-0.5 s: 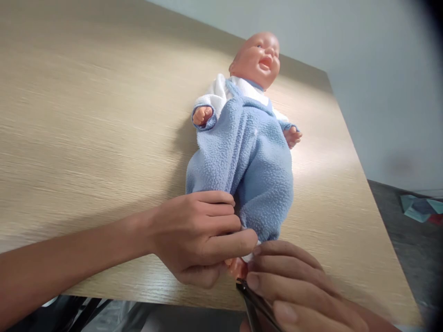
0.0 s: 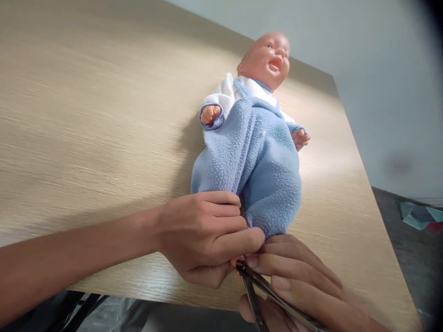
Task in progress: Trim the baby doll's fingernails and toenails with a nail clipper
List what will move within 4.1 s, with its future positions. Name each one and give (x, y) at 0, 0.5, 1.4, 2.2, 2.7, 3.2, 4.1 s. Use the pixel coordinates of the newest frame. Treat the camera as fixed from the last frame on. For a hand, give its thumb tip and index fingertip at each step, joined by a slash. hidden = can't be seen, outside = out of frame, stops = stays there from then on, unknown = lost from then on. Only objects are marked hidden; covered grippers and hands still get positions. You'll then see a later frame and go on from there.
metal nail clipper: (267, 297) (264, 292) (286, 278) (249, 93) (227, 142) (231, 111) (252, 86)
left hand: (234, 259)/(249, 242) (233, 260)/(251, 240) (243, 267)/(265, 224) (239, 200)/(250, 187) unknown
right hand: (252, 289)/(265, 286) (244, 283)/(252, 278) (271, 274)/(265, 237) (242, 119)/(253, 68) (242, 125)/(225, 125) (235, 119)/(234, 86) (247, 104)/(260, 60)

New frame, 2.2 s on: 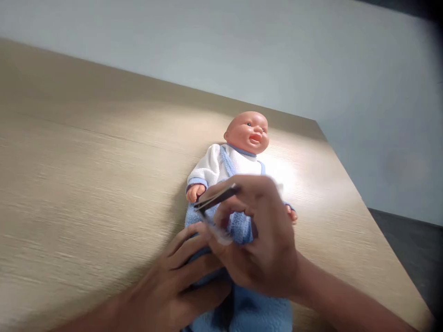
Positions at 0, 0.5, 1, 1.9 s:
metal nail clipper: (213, 207) (192, 264) (194, 234) (223, 180)
right hand: (211, 224)/(212, 194) (209, 237)/(196, 230) (201, 234)/(197, 207) (223, 191)/(227, 162)

